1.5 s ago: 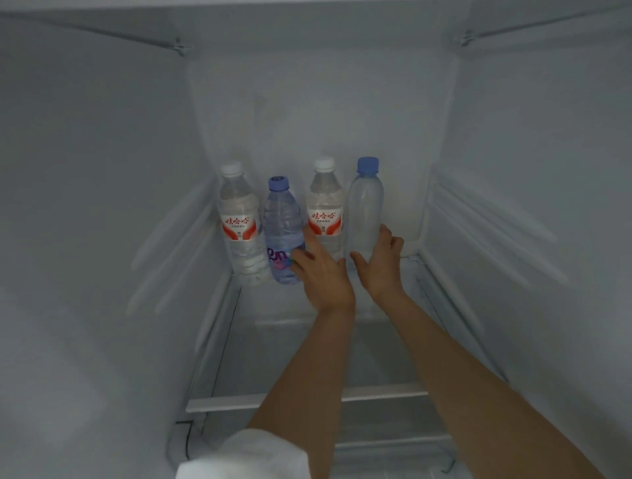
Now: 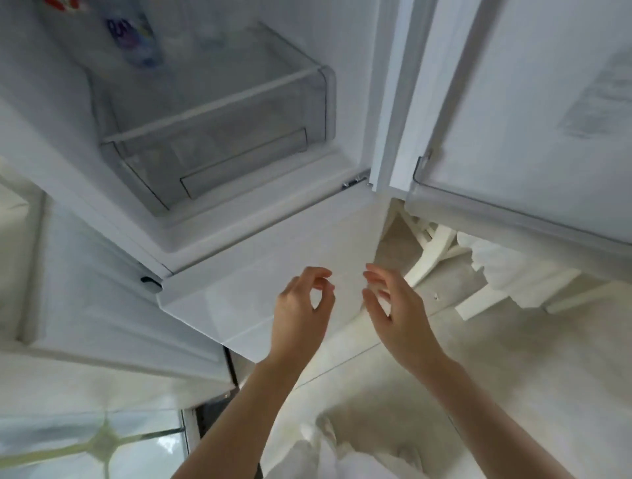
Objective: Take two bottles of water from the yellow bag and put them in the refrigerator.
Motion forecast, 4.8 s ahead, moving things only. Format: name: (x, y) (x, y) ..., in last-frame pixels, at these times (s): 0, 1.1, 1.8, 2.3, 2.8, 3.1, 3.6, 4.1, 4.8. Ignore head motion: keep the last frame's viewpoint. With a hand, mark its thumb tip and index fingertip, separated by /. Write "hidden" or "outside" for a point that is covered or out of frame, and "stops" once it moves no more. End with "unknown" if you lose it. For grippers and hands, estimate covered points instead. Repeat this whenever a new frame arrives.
Ganten water bottle with blue cap and label: hidden (598, 168) (598, 168) (598, 168) (598, 168) (598, 168) (599, 164) (610, 172) (593, 174)
Ganten water bottle with blue cap and label: hidden (615, 155) (615, 155) (615, 155) (615, 155) (615, 155) (614, 153) (627, 166) (622, 171)
left hand: (328, 285)/(331, 275) outside outside outside outside outside/(604, 153) (622, 156)/(581, 155) outside/(590, 158) (617, 174)/(585, 166)
right hand: (365, 290)/(367, 268) outside outside outside outside outside (626, 152)/(619, 147) outside (623, 167)/(613, 163)

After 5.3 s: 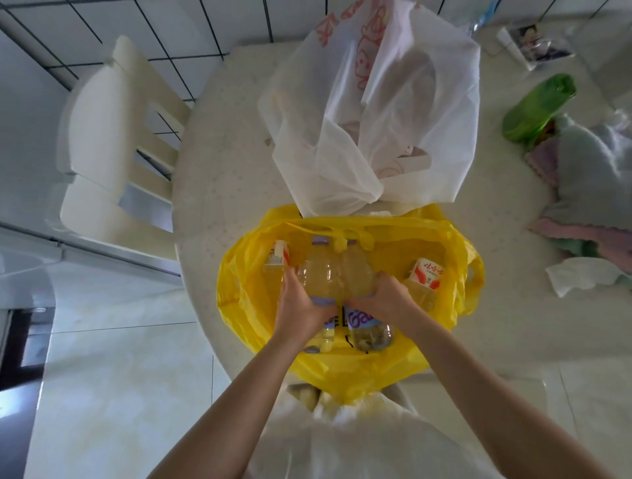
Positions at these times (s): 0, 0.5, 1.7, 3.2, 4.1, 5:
Ganten water bottle with blue cap and label: (319, 294) (299, 306) outside outside outside outside
Ganten water bottle with blue cap and label: (362, 296) (366, 320) outside outside outside outside
left hand: (344, 302)/(300, 262) (319, 324)/(286, 283) outside outside outside outside
right hand: (339, 299)/(365, 286) (342, 336)/(366, 309) outside outside outside outside

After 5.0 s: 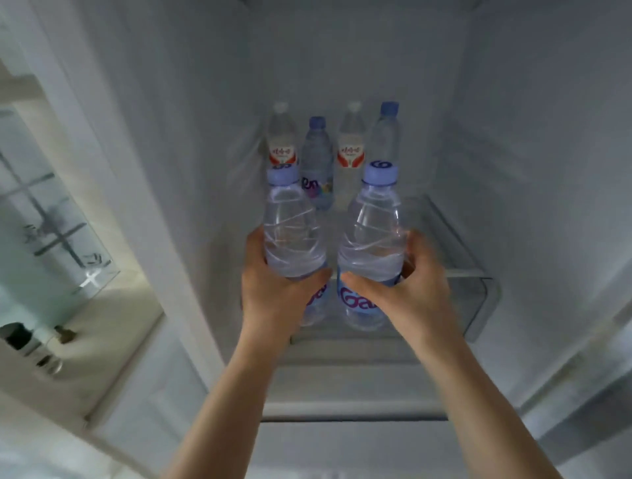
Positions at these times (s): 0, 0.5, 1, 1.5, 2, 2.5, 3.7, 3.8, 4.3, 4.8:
Ganten water bottle with blue cap and label: (295, 245) (299, 206) (299, 205) (292, 192) (285, 180) (285, 180) hidden hidden hidden hidden
Ganten water bottle with blue cap and label: (371, 247) (355, 206) (349, 207) (339, 198) (324, 181) (321, 178) hidden hidden hidden hidden
left hand: (329, 270)/(287, 231) (324, 229)/(290, 193) (324, 231)/(284, 190) (307, 224)/(267, 183) (300, 207)/(270, 181) (293, 214)/(270, 197) outside outside unknown
right hand: (342, 280)/(375, 242) (333, 226)/(363, 194) (333, 236)/(356, 197) (331, 236)/(349, 202) (317, 214)/(337, 186) (312, 213)/(341, 183) outside outside unknown

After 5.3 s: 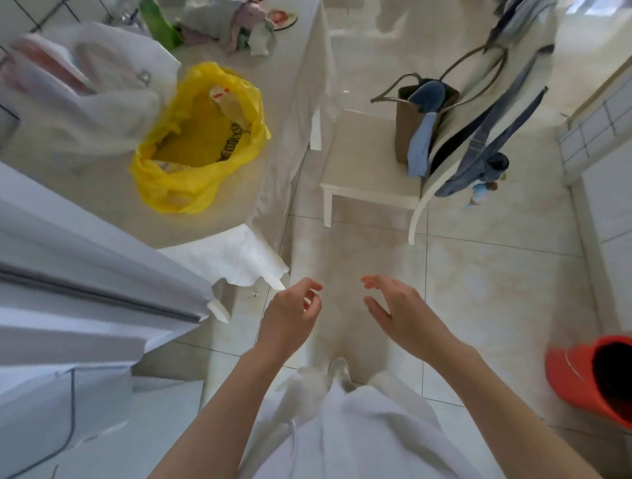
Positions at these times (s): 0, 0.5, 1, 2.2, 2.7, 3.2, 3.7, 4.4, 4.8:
Wahaha water bottle with white cap and red label: (170, 167) (170, 167) (170, 167) (170, 167) (180, 158) (189, 147) (193, 154) (201, 142) (206, 130)
Wahaha water bottle with white cap and red label: (227, 104) (227, 104) (227, 104) (227, 104) (223, 103) (226, 105) (235, 120) (235, 127) (231, 115)
left hand: (316, 298)/(323, 291) (294, 204)/(296, 200) (247, 148)/(247, 147) (204, 169)/(159, 167) (210, 150)/(159, 166) (210, 143)/(173, 152) (200, 143)/(170, 162) (197, 125)/(186, 148) (205, 116)/(205, 131)
right hand: (367, 297)/(363, 279) (328, 183)/(320, 176) (274, 110)/(264, 108) (251, 116)/(234, 125) (240, 116)/(221, 123) (248, 119)/(225, 125) (210, 108)/(215, 85) (225, 123)/(224, 114) (217, 111)/(212, 94)

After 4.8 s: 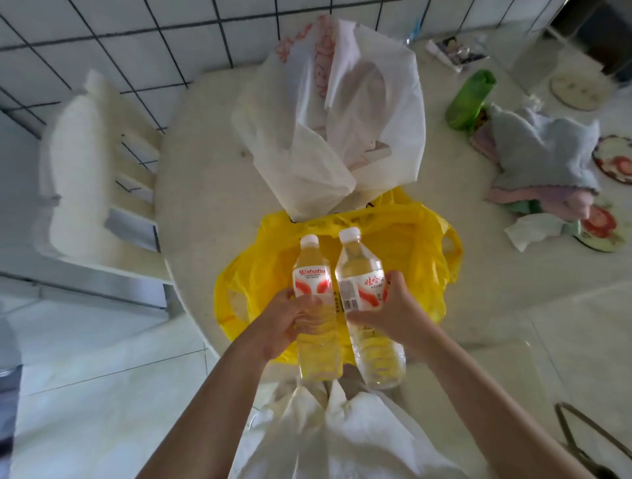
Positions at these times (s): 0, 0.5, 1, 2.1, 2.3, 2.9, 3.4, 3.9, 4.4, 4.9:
Wahaha water bottle with white cap and red label: (316, 308) (320, 433) outside outside outside outside outside outside hidden hidden
Wahaha water bottle with white cap and red label: (367, 308) (381, 392) outside outside outside outside outside outside outside outside
left hand: (328, 305)/(324, 293) (346, 421)/(317, 381) outside outside outside outside outside outside outside outside
right hand: (344, 316)/(375, 283) (354, 412)/(371, 361) outside outside outside outside outside outside outside unknown

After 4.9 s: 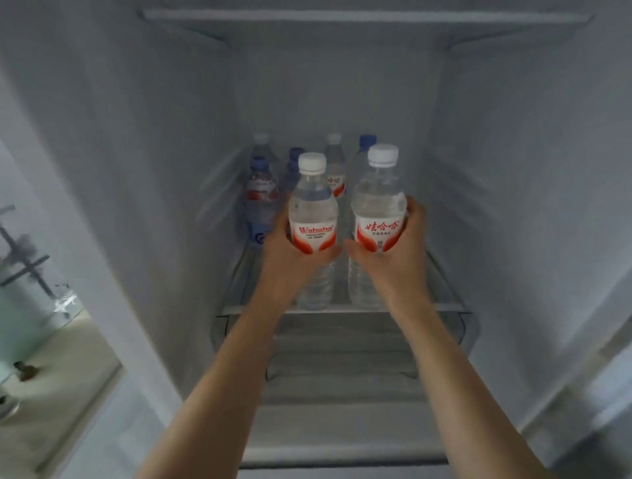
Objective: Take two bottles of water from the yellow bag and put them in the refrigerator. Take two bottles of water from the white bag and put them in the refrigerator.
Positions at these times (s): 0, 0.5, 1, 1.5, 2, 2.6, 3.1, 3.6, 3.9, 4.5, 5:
Wahaha water bottle with white cap and red label: (313, 233) (322, 224) (326, 225) (333, 215) (340, 199) (343, 200) (342, 194) (338, 195) (338, 195) hidden hidden
Wahaha water bottle with white cap and red label: (377, 229) (385, 232) (389, 233) (387, 229) (379, 214) (378, 206) (375, 199) (372, 199) (372, 199) (372, 199) hidden
left hand: (343, 248)/(314, 211) (343, 244)/(321, 205) (350, 255)/(323, 210) (347, 268)/(313, 212) (349, 258)/(323, 215) (354, 267)/(331, 231) (339, 251)/(328, 197) (348, 258)/(339, 223) (348, 323)/(355, 302) outside unknown
right hand: (341, 244)/(390, 196) (355, 242)/(397, 200) (357, 253)/(397, 209) (362, 267)/(391, 227) (361, 247)/(387, 214) (359, 239)/(387, 209) (360, 231)/(385, 200) (381, 238)/(388, 216) (396, 335)/(411, 310) outside unknown

